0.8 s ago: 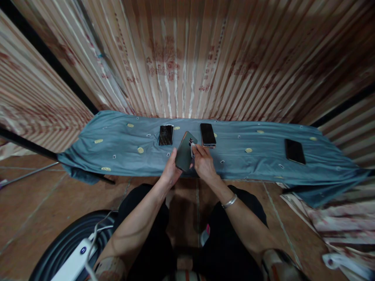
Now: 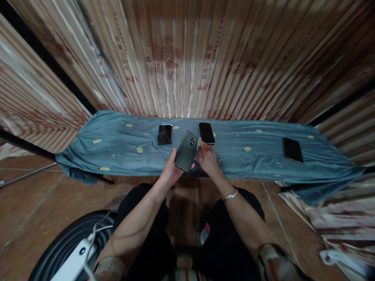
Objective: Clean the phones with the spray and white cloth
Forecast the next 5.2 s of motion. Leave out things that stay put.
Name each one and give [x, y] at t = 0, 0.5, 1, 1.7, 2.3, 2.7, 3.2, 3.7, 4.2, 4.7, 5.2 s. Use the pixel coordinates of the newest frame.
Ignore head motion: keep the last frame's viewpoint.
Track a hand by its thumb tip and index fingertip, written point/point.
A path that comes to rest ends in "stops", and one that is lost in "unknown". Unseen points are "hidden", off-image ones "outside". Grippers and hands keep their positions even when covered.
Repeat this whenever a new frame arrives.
dark green smartphone: [186, 151] [184, 150] [179, 146] [179, 146] [178, 148] [180, 147] [182, 148] [181, 147] [186, 150] [185, 146] [189, 142]
small white cloth: [199, 143] [194, 151] [185, 161] [176, 163] [177, 166] [180, 166] [176, 166] [188, 157] [188, 148] [181, 154] [191, 155]
left hand: [175, 148]/[188, 149] [173, 148]/[183, 145] [167, 145]/[177, 141] [169, 148]/[183, 145] [169, 147]/[185, 147] [167, 145]/[185, 145] [166, 144]/[185, 148] [166, 145]/[183, 144] [174, 146]/[188, 146] [174, 145]/[184, 148] [195, 159]/[190, 146]
right hand: [201, 149]/[197, 138] [196, 154]/[192, 144] [187, 162]/[182, 153] [179, 166]/[173, 160] [182, 169]/[173, 166] [185, 166]/[176, 166] [181, 167]/[171, 164] [192, 158]/[183, 157] [193, 153]/[184, 144] [185, 159]/[178, 151] [189, 150]/[189, 147]

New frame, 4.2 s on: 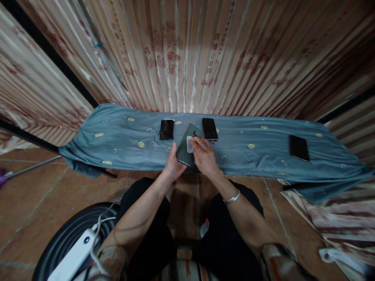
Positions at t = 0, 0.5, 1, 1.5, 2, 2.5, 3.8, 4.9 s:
dark green smartphone: [188, 145] [187, 141] [191, 138] [190, 145] [190, 147] [195, 155] [193, 154] [177, 142]
small white cloth: [190, 144] [182, 150] [192, 150] [199, 152] [201, 148] [207, 137] [204, 138] [190, 151]
left hand: [175, 141]/[190, 141] [176, 140]/[186, 143] [196, 155]/[192, 141] [182, 142]/[180, 139] [183, 145]/[182, 147] [191, 150]/[188, 150] [189, 148]/[186, 151] [170, 139]/[167, 144]
right hand: [195, 149]/[186, 140] [187, 154]/[179, 146] [191, 145]/[191, 143] [196, 146]/[201, 151] [196, 146]/[196, 143] [208, 142]/[202, 133] [209, 145]/[201, 136] [196, 161]/[187, 151]

